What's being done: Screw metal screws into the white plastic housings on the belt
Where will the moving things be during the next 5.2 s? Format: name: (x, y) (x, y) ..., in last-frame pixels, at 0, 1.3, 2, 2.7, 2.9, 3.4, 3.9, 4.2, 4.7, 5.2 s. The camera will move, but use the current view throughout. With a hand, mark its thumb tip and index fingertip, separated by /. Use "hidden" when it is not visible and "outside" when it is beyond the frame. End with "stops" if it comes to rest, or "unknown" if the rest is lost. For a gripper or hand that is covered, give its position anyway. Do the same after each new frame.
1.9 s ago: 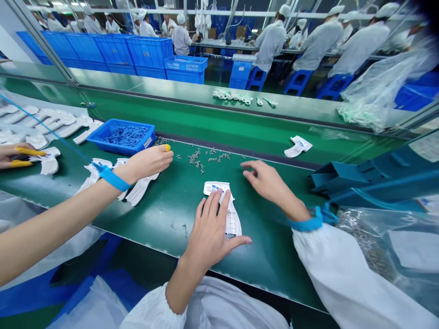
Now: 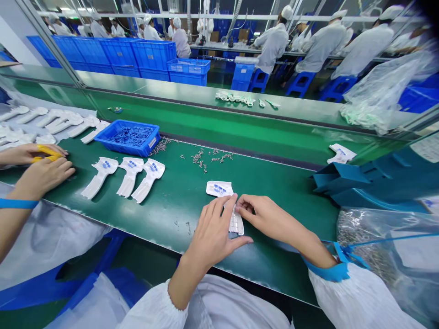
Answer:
white plastic housing with blue print: (229, 201) (221, 187) (263, 188) (274, 116) (310, 121) stops
white plastic housing with blue print: (149, 178) (149, 178) (149, 178) (149, 178) (149, 178) (147, 178) (165, 182) (219, 193) (234, 211) (234, 211)
left hand: (253, 243)/(239, 197) (225, 195)/(230, 176) (217, 194)/(220, 172) (259, 119)/(254, 111) (238, 129)/(234, 124) (137, 206)/(132, 198) (172, 196)/(165, 188) (228, 218)/(225, 201) (249, 186)/(251, 182) (258, 176)/(260, 176)
right hand: (236, 207)/(238, 214) (262, 182)/(259, 185) (271, 179)/(265, 181) (268, 180)/(263, 183) (264, 183)/(256, 184) (216, 180)/(211, 176) (214, 176)/(211, 176) (244, 180)/(239, 181) (257, 177)/(251, 178) (262, 174)/(257, 177)

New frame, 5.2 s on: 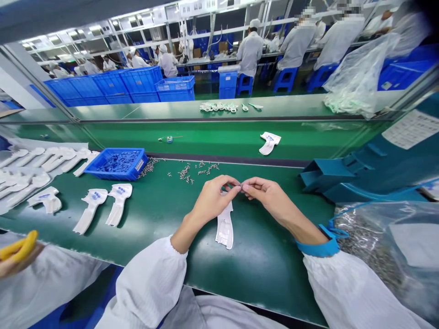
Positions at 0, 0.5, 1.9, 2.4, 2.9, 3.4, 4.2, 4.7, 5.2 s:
small metal screw: (241, 186) (243, 187) (243, 182) (246, 182) (249, 180) (243, 187) (240, 191) (234, 193) (237, 192)
left hand: (239, 188)/(241, 187) (240, 190)/(244, 187) (243, 184)/(245, 186) (248, 182)/(251, 186) (252, 174)/(252, 192) (245, 192)/(243, 192) (238, 193)/(244, 194) (230, 191)/(238, 198) (240, 197)/(241, 200)
right hand: (241, 186)/(240, 187) (244, 183)/(244, 190) (246, 179)/(246, 185) (248, 179)/(247, 182) (254, 181)/(251, 181) (244, 187)/(244, 187) (244, 189)/(243, 189) (237, 193)/(233, 187) (239, 192)/(235, 192)

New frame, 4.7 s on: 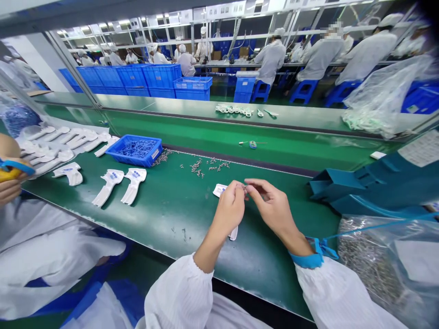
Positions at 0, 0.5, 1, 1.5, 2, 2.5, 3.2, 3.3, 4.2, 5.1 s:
left hand: (241, 185)/(248, 193) (251, 190)/(251, 194) (248, 186)/(239, 199) (232, 184)/(230, 191) (209, 188)/(211, 182) (231, 223)/(231, 212) (227, 217)/(217, 195) (225, 216)/(216, 194) (213, 217)/(214, 195) (207, 219)/(209, 194)
right hand: (248, 188)/(244, 182) (250, 187)/(245, 187) (249, 191)/(246, 189) (252, 187)/(247, 185) (246, 191)/(242, 189) (228, 215)/(235, 222) (232, 213)/(234, 218) (233, 213)/(232, 219) (237, 212)/(238, 218) (229, 202)/(231, 206)

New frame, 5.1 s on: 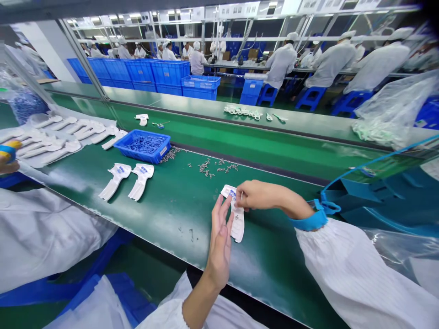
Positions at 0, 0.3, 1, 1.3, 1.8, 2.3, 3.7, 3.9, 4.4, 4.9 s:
white plastic housing with blue print: (236, 211) (236, 213) (236, 213) (236, 213) (236, 213) (238, 206) (237, 208) (239, 205) (267, 149) (283, 144)
left hand: (221, 221)/(222, 195) (220, 221)/(220, 195) (202, 215)/(209, 195) (210, 215)/(210, 196) (224, 214)/(223, 204) (236, 219)/(233, 204) (244, 230)/(238, 200) (242, 227)/(239, 200) (257, 161)/(261, 141) (256, 160)/(251, 148)
right hand: (238, 204)/(240, 208) (211, 181)/(208, 178) (234, 207)/(231, 204) (234, 208)/(232, 206) (242, 206)/(237, 205) (240, 214)/(242, 218) (244, 204)/(250, 208) (257, 194)/(260, 199) (264, 190)/(264, 195) (259, 197)/(257, 201)

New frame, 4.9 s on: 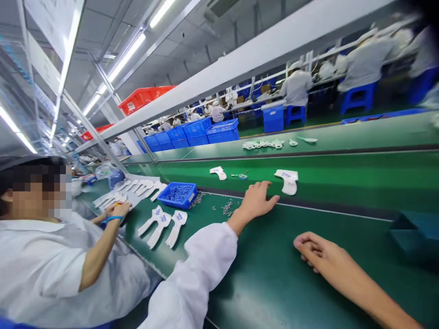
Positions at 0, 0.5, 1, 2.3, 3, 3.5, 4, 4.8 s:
white plastic housing with blue print: (176, 227) (179, 228) (226, 258) (265, 257) (272, 268) (274, 270) (259, 262) (258, 263)
left hand: (278, 199)/(270, 186) (178, 241)/(172, 230) (231, 282)/(223, 254) (264, 289)/(237, 248) (285, 320)/(256, 261) (222, 259)/(245, 249) (277, 310)/(244, 253) (262, 299)/(242, 250)
right hand: (293, 244)/(295, 251) (277, 247)/(274, 244) (229, 222)/(228, 224) (289, 241)/(291, 247) (279, 266)/(284, 276) (270, 271)/(277, 285) (266, 267)/(275, 282) (254, 266)/(262, 283)

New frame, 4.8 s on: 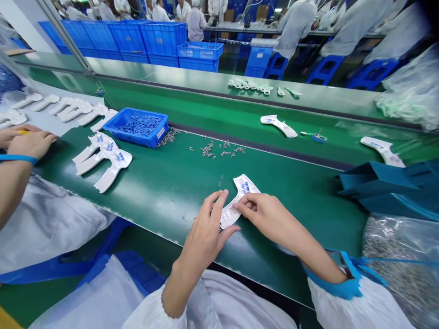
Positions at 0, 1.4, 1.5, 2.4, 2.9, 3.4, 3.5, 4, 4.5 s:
right hand: (236, 203)/(240, 216) (235, 160)/(232, 155) (233, 157)/(232, 155) (248, 194)/(239, 191) (238, 211)/(234, 208) (239, 208)/(235, 206) (240, 210)/(236, 207) (241, 210)/(236, 207) (266, 193)/(265, 197)

